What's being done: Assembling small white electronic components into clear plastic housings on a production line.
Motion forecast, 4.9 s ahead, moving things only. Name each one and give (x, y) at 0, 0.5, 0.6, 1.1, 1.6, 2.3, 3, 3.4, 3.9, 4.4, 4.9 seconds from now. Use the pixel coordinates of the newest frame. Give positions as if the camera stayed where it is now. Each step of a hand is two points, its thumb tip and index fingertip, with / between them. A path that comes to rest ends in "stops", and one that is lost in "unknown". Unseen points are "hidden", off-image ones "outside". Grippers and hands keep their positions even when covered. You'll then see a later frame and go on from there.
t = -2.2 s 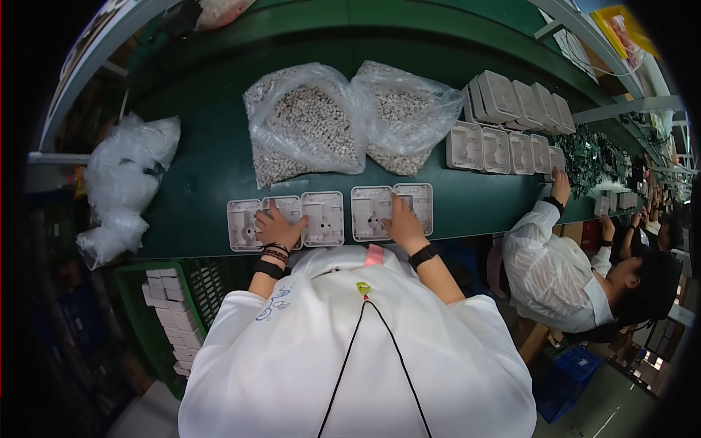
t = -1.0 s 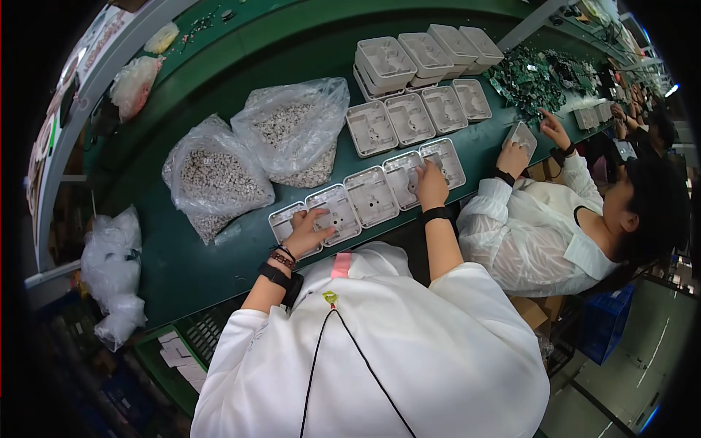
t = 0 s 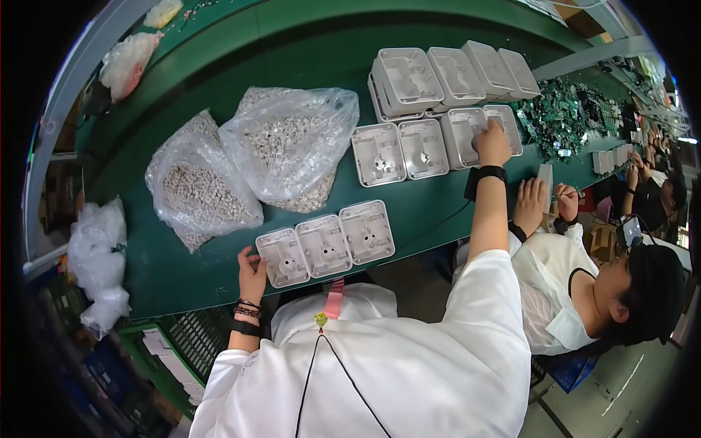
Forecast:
white plastic housing: (283, 257) (290, 252) (295, 251) (306, 245) (313, 244) (424, 216) hidden hidden hidden hidden hidden
white plastic housing: (324, 245) (324, 245) (332, 242) (371, 202) (378, 150) (383, 153) stops
white plastic housing: (367, 231) (367, 231) (380, 226) (431, 184) (432, 139) stops
white plastic housing: hidden hidden hidden hidden hidden hidden hidden (217, 398) (217, 398) (216, 396) (186, 406)
left hand: (265, 261)/(256, 249) (272, 253)/(268, 251) (278, 252)/(274, 249) (289, 244)/(282, 239) (300, 250)/(291, 247) (386, 225)/(376, 212) (270, 287)/(266, 282) (188, 344)/(187, 340) (238, 396)/(246, 408) (229, 389)/(222, 392) (207, 400)/(197, 394)
right hand: (485, 131)/(489, 126) (352, 232)/(360, 225) (350, 235)/(358, 227) (394, 195)/(402, 184) (400, 147)/(409, 137) (442, 217)/(449, 208) (520, 131)/(523, 132) (201, 275)/(196, 272) (188, 354)/(188, 353) (188, 354)/(188, 352) (191, 391)/(182, 392)

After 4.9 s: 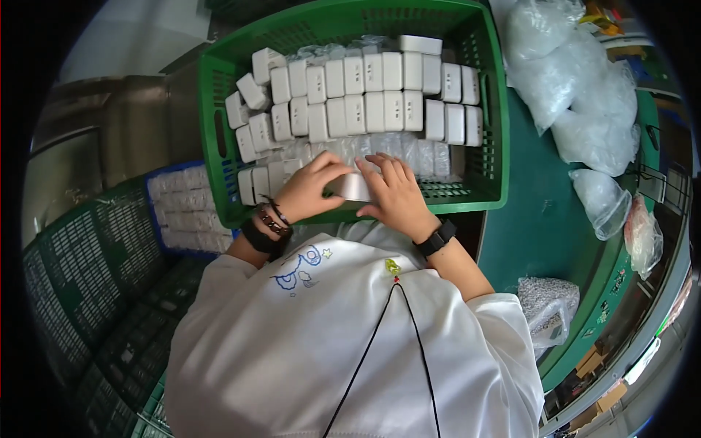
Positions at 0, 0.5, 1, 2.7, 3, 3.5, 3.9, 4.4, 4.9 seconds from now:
white plastic housing: (352, 186) (470, 173) (478, 199) (480, 311) (480, 313) (476, 328) (493, 336) stops
white plastic housing: hidden hidden hidden hidden hidden (327, 155) (478, 190) (514, 285) (467, 292)
white plastic housing: hidden hidden hidden hidden hidden hidden hidden (381, 162) (363, 143)
left hand: (336, 197)/(346, 171) (276, 184)/(248, 166) (305, 175)/(286, 153) (387, 175)/(392, 176) (386, 161)/(389, 162) (305, 170)/(312, 164) (446, 234)/(455, 238) (378, 149)/(381, 142) (355, 132)/(356, 127)
right hand: (373, 188)/(373, 163) (457, 187)/(491, 174) (472, 203)/(498, 197) (469, 325)/(473, 321) (472, 327)/(475, 323) (473, 336)/(479, 336) (516, 271)/(533, 253) (523, 298)/(532, 291) (484, 299)/(485, 298)

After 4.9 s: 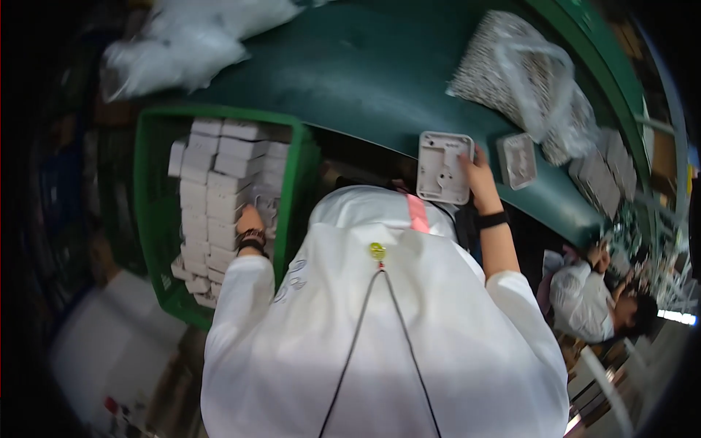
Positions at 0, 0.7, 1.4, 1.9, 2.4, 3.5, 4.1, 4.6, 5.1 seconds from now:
white plastic housing: (517, 161) (524, 163) (538, 185) (541, 185) hidden hidden (556, 200) stops
white plastic housing: (445, 168) (471, 146) (509, 163) (518, 164) hidden hidden (543, 182) stops
white plastic housing: (264, 210) (296, 115) (479, 141) (487, 153) (525, 164) stops
white plastic housing: hidden hidden hidden hidden hidden hidden (392, 105) (478, 148) (490, 145)
left hand: (253, 214)/(250, 211) (257, 138)/(249, 128) (472, 144)/(479, 142) (470, 147)/(466, 118) (448, 120)/(443, 111) (272, 256)/(271, 257) (396, 115)/(390, 102) (489, 137)/(489, 136) (246, 149)/(217, 140)
right hand: (462, 151)/(468, 145) (485, 145)/(497, 135) (512, 167)/(519, 161) (517, 174)/(529, 164) (543, 148)/(551, 143) (282, 208)/(276, 205) (435, 116)/(442, 68) (497, 138)/(504, 127) (500, 117)/(509, 107)

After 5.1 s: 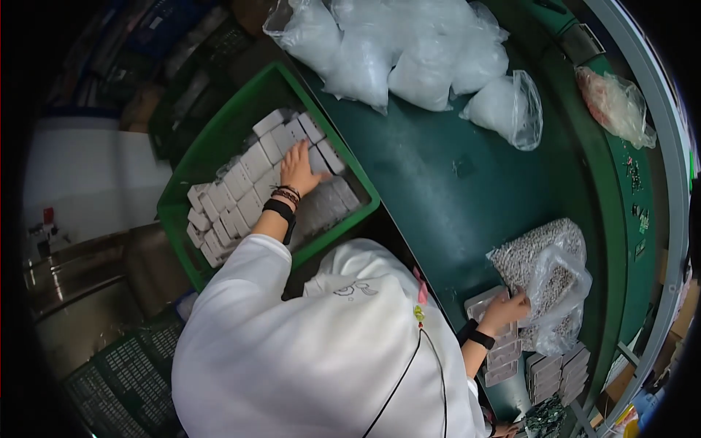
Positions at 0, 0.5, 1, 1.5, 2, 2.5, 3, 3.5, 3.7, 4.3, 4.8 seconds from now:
white plastic housing: (330, 157) (335, 157) (312, 146) (481, 271) (482, 264) (474, 281) (473, 277) (481, 288) stops
white plastic housing: (318, 164) (321, 166) (294, 168) (460, 252) (443, 238) (470, 210) (465, 245) (469, 259) (466, 251) (472, 256) (472, 256)
white plastic housing: (304, 172) (304, 172) (304, 172) (304, 172) (304, 172) (304, 172) (304, 172) (304, 172) (305, 173) (298, 133) (460, 189)
left hand: (325, 170)/(311, 143) (345, 176)/(332, 142) (319, 181)/(290, 137) (456, 270)/(497, 210) (447, 210)/(450, 202) (458, 216)/(453, 214) (439, 271)/(454, 253) (306, 151)/(291, 131) (314, 189)/(301, 155) (290, 138)/(280, 108) (408, 163)/(445, 189)
right hand: (508, 293)/(519, 290) (447, 263)/(454, 252) (456, 270)/(465, 255) (445, 279)/(491, 251) (484, 268)/(499, 263) (482, 290)/(497, 282) (472, 291)/(485, 286) (479, 259)/(492, 250) (450, 242)/(460, 228) (407, 228)/(416, 205) (457, 216)/(498, 200)

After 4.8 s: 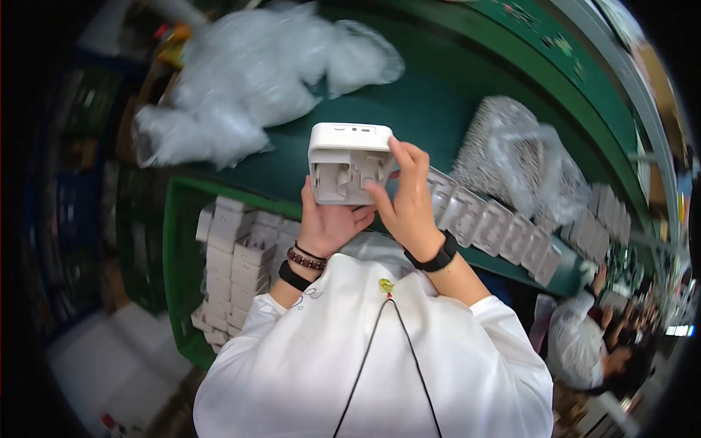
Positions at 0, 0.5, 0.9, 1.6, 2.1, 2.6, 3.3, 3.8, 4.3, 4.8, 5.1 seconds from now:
white plastic housing: (350, 164) (395, 187) (390, 173) (371, 174) (420, 190) stops
handful of small white components: hidden hidden hidden hidden hidden hidden (497, 124) (509, 137) (543, 240) (554, 254) (549, 263)
left hand: (305, 178)/(353, 170) (368, 179)/(362, 151) (373, 165)/(367, 143) (377, 167)/(347, 148) (524, 185)/(526, 165) (497, 181)/(507, 152) (504, 130)/(497, 125) (516, 132)/(514, 137) (553, 222)/(554, 227) (567, 244)/(562, 249) (561, 255)/(555, 260)
right hand: (372, 184)/(389, 143) (410, 180)/(419, 163) (509, 242)/(517, 233) (531, 257)/(547, 263) (551, 261)/(541, 254) (542, 253)/(534, 246) (540, 250)/(533, 246) (546, 253)/(542, 251) (555, 250)/(562, 240) (564, 251)/(563, 247) (562, 259)/(566, 255)

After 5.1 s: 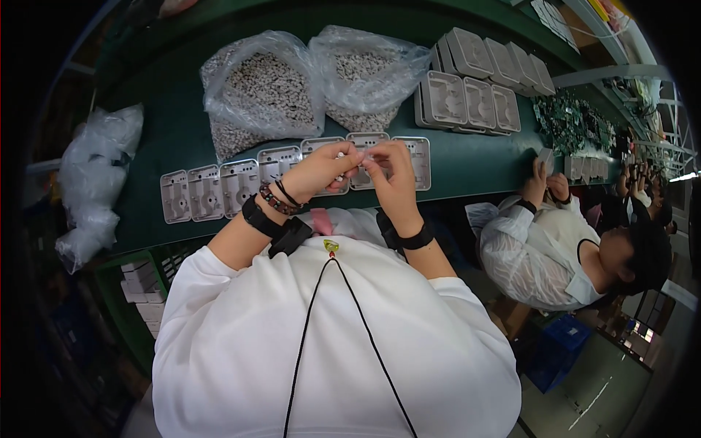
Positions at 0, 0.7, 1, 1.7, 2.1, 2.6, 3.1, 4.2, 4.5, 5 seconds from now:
handful of small white components: (342, 177) (273, 170) (217, 190) (279, 182) (317, 196) hidden hidden (277, 192) (288, 197) (291, 205)
left hand: (360, 155)/(356, 167) (283, 145)/(286, 151) (211, 163)/(218, 166) (269, 151)/(290, 168) (320, 149)/(334, 187) (330, 165)/(331, 187) (328, 178)/(329, 191) (263, 161)/(294, 180) (277, 163)/(307, 184) (288, 177)/(302, 193)
right hand: (367, 159)/(372, 150) (428, 149)/(431, 144) (416, 151)/(416, 148) (393, 159)/(390, 150) (322, 185)/(326, 169) (335, 179)/(339, 170) (343, 181)/(345, 175) (380, 151)/(375, 146) (315, 186)/(305, 170) (302, 203)/(298, 192)

